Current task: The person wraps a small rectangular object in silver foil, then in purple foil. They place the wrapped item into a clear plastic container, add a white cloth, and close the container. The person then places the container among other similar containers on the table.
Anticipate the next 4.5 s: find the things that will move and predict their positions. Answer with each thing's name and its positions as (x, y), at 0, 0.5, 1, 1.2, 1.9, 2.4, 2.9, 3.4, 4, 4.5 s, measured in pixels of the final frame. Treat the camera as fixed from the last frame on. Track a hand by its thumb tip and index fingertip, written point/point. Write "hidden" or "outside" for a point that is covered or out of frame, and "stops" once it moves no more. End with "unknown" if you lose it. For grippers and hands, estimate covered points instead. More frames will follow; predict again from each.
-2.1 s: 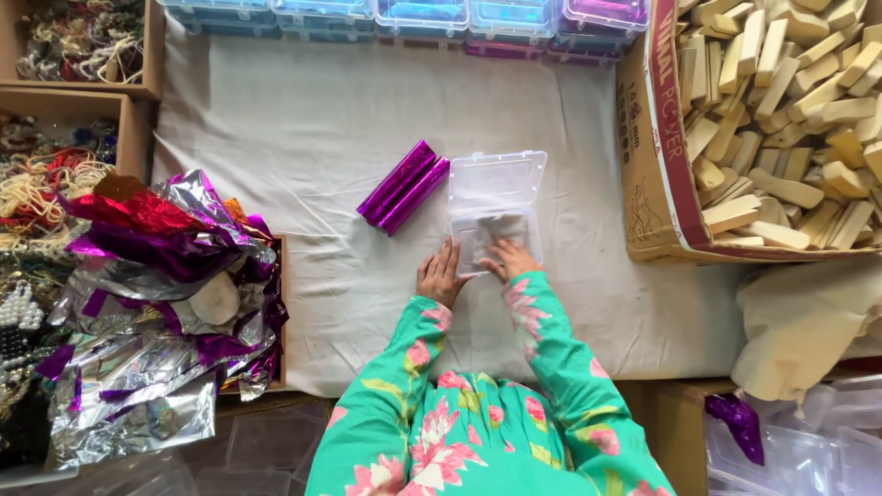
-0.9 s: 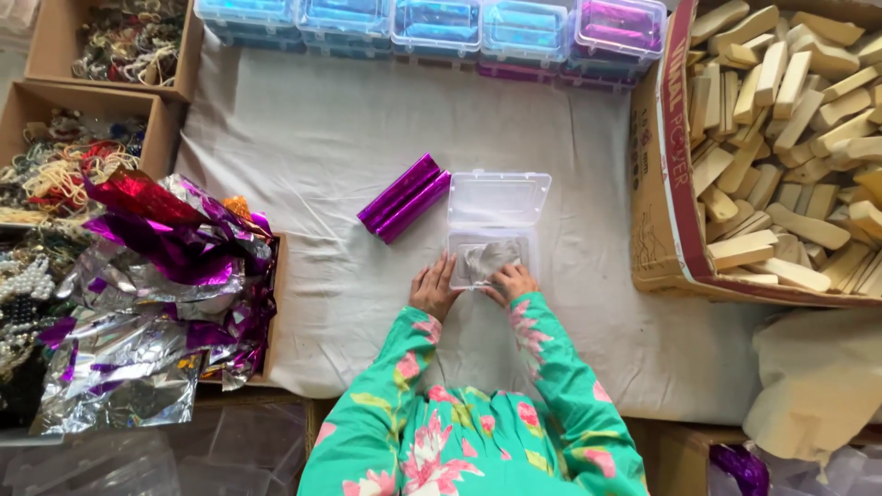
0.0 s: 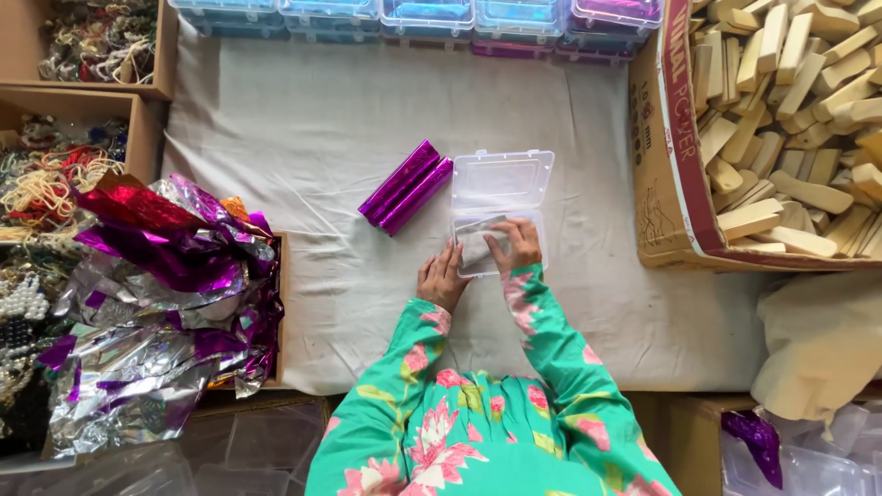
small grey-white cloth: (482, 242) (503, 230) (473, 234) (467, 257) (494, 234) (514, 235) (485, 236) (470, 242) (468, 231) (507, 240)
right hand: (487, 235)/(496, 225) (502, 239)/(506, 222) (480, 248)/(462, 234) (479, 266)/(466, 259) (486, 253)/(483, 247) (509, 239)/(517, 224) (489, 247)/(475, 235) (480, 253)/(462, 239) (472, 240)/(459, 228) (511, 245)/(500, 243)

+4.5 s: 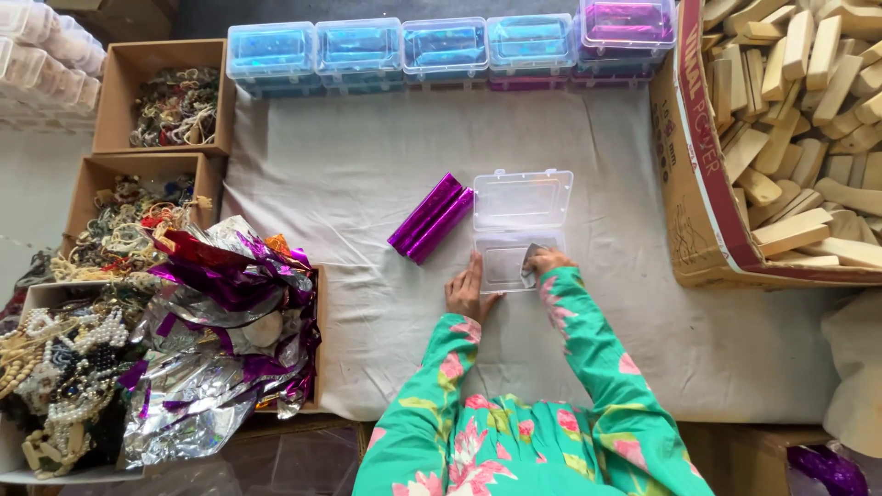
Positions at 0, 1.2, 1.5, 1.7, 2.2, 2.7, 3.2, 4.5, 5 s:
small grey-white cloth: (532, 263) (530, 261) (502, 273) (531, 256) (507, 266) (488, 282) (491, 267) (494, 249) (540, 252)
left hand: (503, 296)/(475, 254) (503, 297)/(476, 257) (501, 296)/(474, 256) (501, 298)/(475, 257) (496, 297)/(471, 255) (494, 294)/(468, 253) (495, 298)/(472, 254) (487, 287)/(473, 256) (501, 294)/(477, 256)
right hand: (536, 268)/(525, 266) (541, 265)/(528, 257) (511, 280)/(496, 272) (537, 251)/(536, 243) (510, 273)/(505, 263) (493, 279)/(487, 273) (499, 267)/(492, 265) (491, 276)/(480, 258) (518, 272)/(526, 250)

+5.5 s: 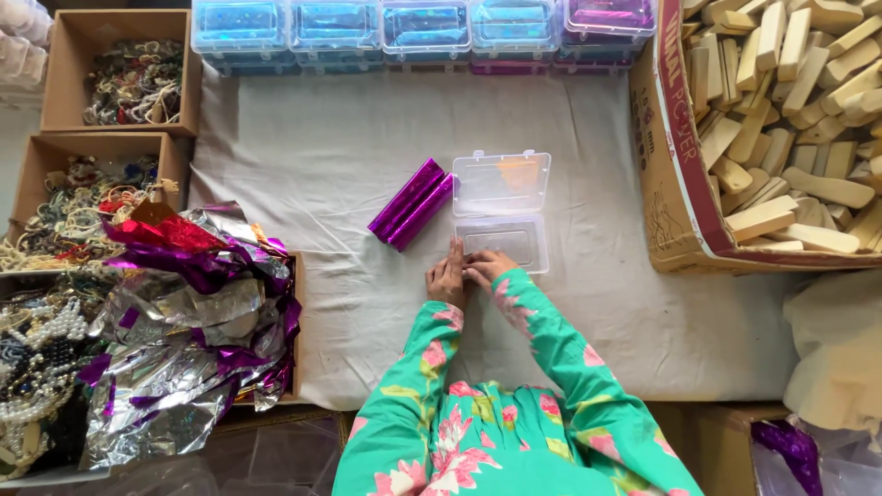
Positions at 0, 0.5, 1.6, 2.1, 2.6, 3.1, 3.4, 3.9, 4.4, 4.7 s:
small grey-white cloth: (475, 262) (483, 252) (519, 231) (490, 259) (482, 238) (480, 248) (498, 232) (505, 248) (490, 246) (512, 234)
right hand: (471, 272)/(468, 266) (470, 280)/(463, 264) (488, 257)/(502, 227) (464, 289)/(471, 266) (452, 281)/(462, 241) (453, 282)/(468, 247) (467, 261)/(477, 228) (475, 282)/(490, 244) (470, 286)/(473, 250) (474, 267)/(489, 229)

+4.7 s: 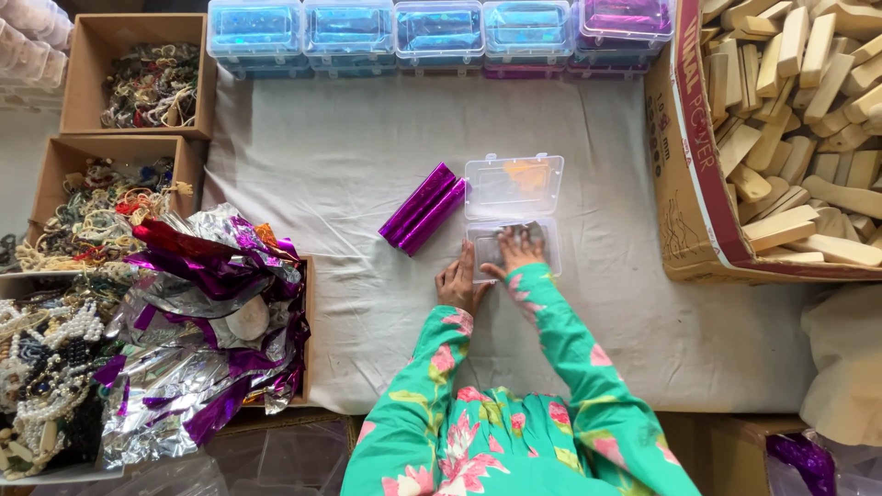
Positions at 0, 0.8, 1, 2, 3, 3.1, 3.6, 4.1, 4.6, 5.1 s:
small grey-white cloth: (521, 237) (493, 247) (519, 236) (493, 237) (498, 264) (498, 263) (496, 242) (494, 254) (532, 240) (499, 242)
left hand: (492, 284)/(467, 245) (486, 277)/(467, 244) (490, 285)/(466, 245) (487, 278)/(466, 247) (476, 273)/(466, 247) (477, 273)/(466, 246) (483, 277)/(466, 246) (484, 277)/(466, 247) (491, 286)/(468, 246) (490, 281)/(468, 247)
right hand: (482, 270)/(497, 232) (474, 285)/(478, 249) (489, 265)/(506, 231) (463, 272)/(470, 238) (465, 289)/(478, 275) (465, 291)/(473, 273) (467, 278)/(479, 242) (470, 288)/(469, 263) (499, 267)/(514, 234) (469, 275)/(478, 241)

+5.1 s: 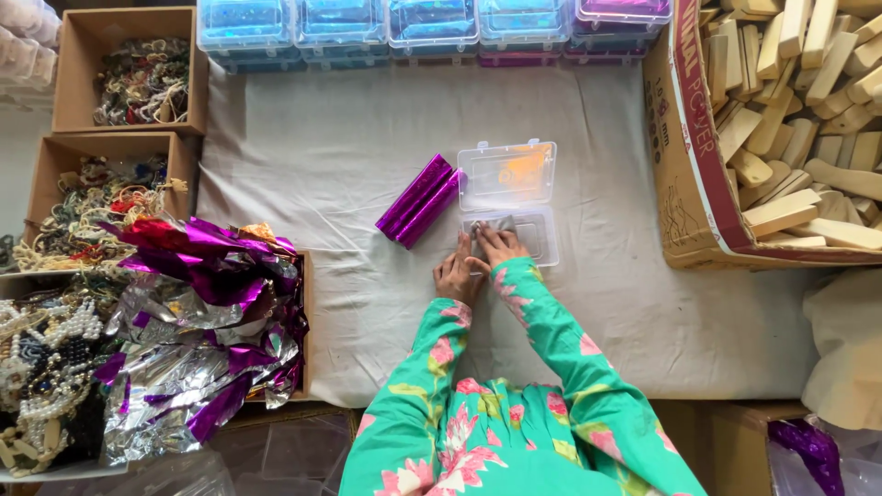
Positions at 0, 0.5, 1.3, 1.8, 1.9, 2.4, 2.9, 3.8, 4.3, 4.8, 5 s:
small grey-white cloth: (496, 231) (520, 248) (495, 226) (529, 251) (525, 256) (527, 234) (513, 234) (517, 249) (501, 222) (522, 228) (482, 245)
right hand: (466, 265)/(475, 232) (502, 268)/(510, 260) (468, 260)/(475, 225) (485, 276)/(520, 243) (481, 277)/(516, 264) (492, 261)/(507, 236) (489, 270)/(492, 241) (489, 281)/(509, 244) (467, 256)/(490, 215) (487, 264)/(510, 224) (464, 285)/(469, 247)

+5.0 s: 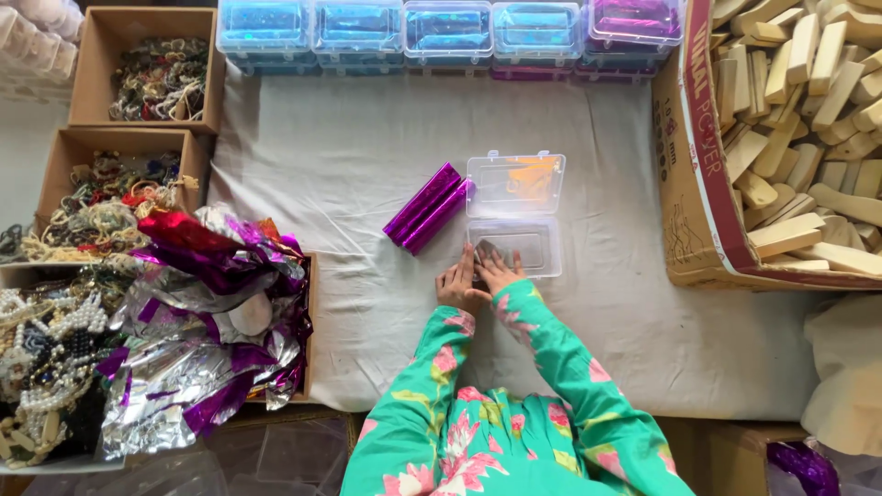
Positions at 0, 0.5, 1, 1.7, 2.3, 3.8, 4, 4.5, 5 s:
small grey-white cloth: (488, 256) (488, 244) (532, 260) (530, 244) (602, 250) stops
purple foil-wrapped block: (437, 216) (437, 216) (437, 216) (437, 216) (437, 216) (452, 272) (478, 274) (491, 278) (515, 280)
left hand: (483, 275)/(467, 246) (480, 274)/(468, 246) (493, 282)/(469, 247) (496, 286)/(471, 248) (501, 289)/(467, 249) (457, 280)/(453, 274) (484, 285)/(481, 273) (493, 295)/(495, 275) (493, 291)/(488, 259)
right hand: (468, 296)/(474, 258) (464, 282)/(470, 245) (488, 279)/(532, 248) (543, 248)/(542, 246) (511, 292)/(519, 262) (508, 284)/(518, 260) (503, 281)/(494, 272) (512, 285)/(505, 284) (530, 294)/(536, 281)

